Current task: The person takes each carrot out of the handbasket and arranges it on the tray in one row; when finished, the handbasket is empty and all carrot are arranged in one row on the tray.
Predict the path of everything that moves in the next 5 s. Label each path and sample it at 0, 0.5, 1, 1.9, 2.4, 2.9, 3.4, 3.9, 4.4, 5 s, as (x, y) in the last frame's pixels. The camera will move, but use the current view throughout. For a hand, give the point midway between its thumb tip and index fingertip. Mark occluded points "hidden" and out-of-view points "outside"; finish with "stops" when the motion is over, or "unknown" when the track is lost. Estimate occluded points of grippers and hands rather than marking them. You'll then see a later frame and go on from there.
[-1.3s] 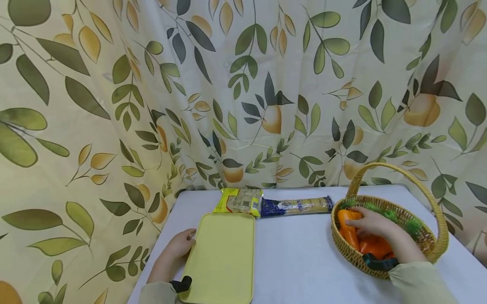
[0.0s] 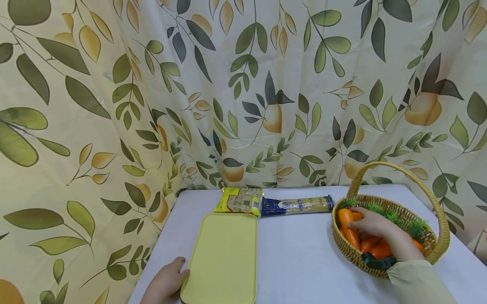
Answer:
yellow-green tray: (223, 258) (225, 259) (241, 265) (256, 257) (258, 253) stops
orange toy carrot: (348, 229) (348, 229) (348, 229) (349, 226) (348, 212) (308, 216) (267, 232) (242, 241) (229, 245) (224, 247)
left hand: (197, 263) (199, 263) (216, 245) (216, 239) (223, 237) stops
right hand: (357, 216) (356, 215) (356, 214) (358, 212) (358, 196) (316, 200) (275, 217) (251, 227) (238, 232) (232, 233)

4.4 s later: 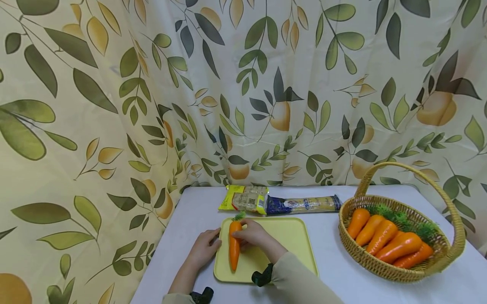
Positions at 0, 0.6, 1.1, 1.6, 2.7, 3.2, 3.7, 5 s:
orange toy carrot: (383, 236) (383, 236) (383, 236) (383, 236) (383, 236) (377, 234) (372, 232) (367, 229)
right hand: (243, 230) (238, 232) (243, 225) (282, 203) (397, 213) unknown

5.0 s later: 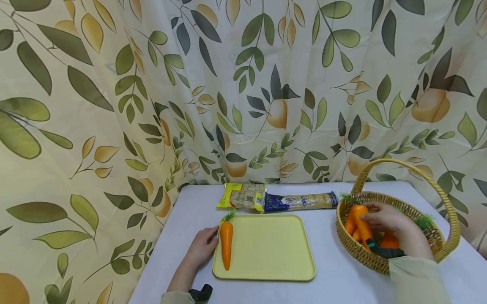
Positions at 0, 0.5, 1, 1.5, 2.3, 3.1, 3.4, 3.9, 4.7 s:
orange toy carrot: (363, 225) (359, 211) (331, 203) (296, 215) (254, 238) (245, 242) stops
right hand: (370, 211) (365, 192) (340, 185) (303, 197) (261, 221) (253, 225) (251, 224) (251, 224) (272, 203)

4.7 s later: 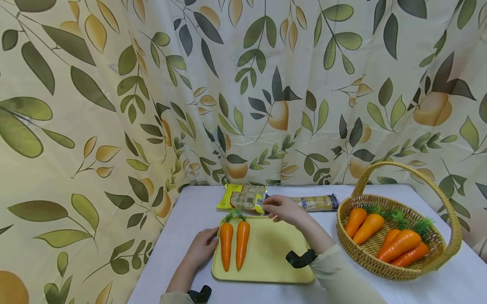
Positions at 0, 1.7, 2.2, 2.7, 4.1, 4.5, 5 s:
orange toy carrot: (368, 228) (368, 228) (365, 228) (366, 226) (363, 199) (337, 208) (308, 218)
right hand: (272, 205) (378, 210) (376, 214) (377, 210) (373, 182) (346, 187) (314, 196)

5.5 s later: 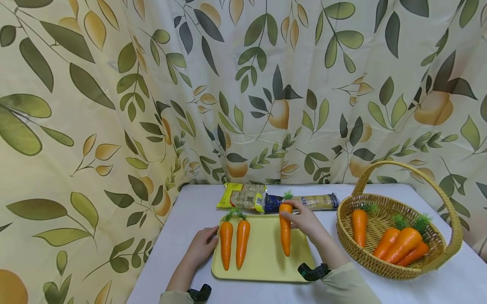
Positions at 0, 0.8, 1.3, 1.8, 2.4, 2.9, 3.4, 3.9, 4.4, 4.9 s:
orange toy carrot: (285, 227) (261, 239) (257, 243) (253, 242) stops
right hand: (290, 207) (267, 220) (262, 224) (264, 224) (294, 201) (343, 189) (365, 199) (366, 210) (368, 210) (372, 200)

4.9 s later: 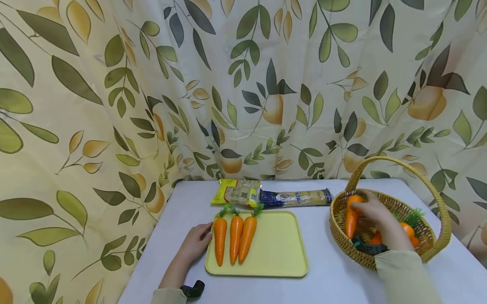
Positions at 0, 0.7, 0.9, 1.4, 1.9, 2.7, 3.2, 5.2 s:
orange toy carrot: (352, 215) (349, 207) (343, 206) (322, 211) (298, 221) (264, 239) stops
right hand: (365, 195) (362, 186) (356, 185) (333, 189) (307, 201) (273, 219) (285, 219) unknown

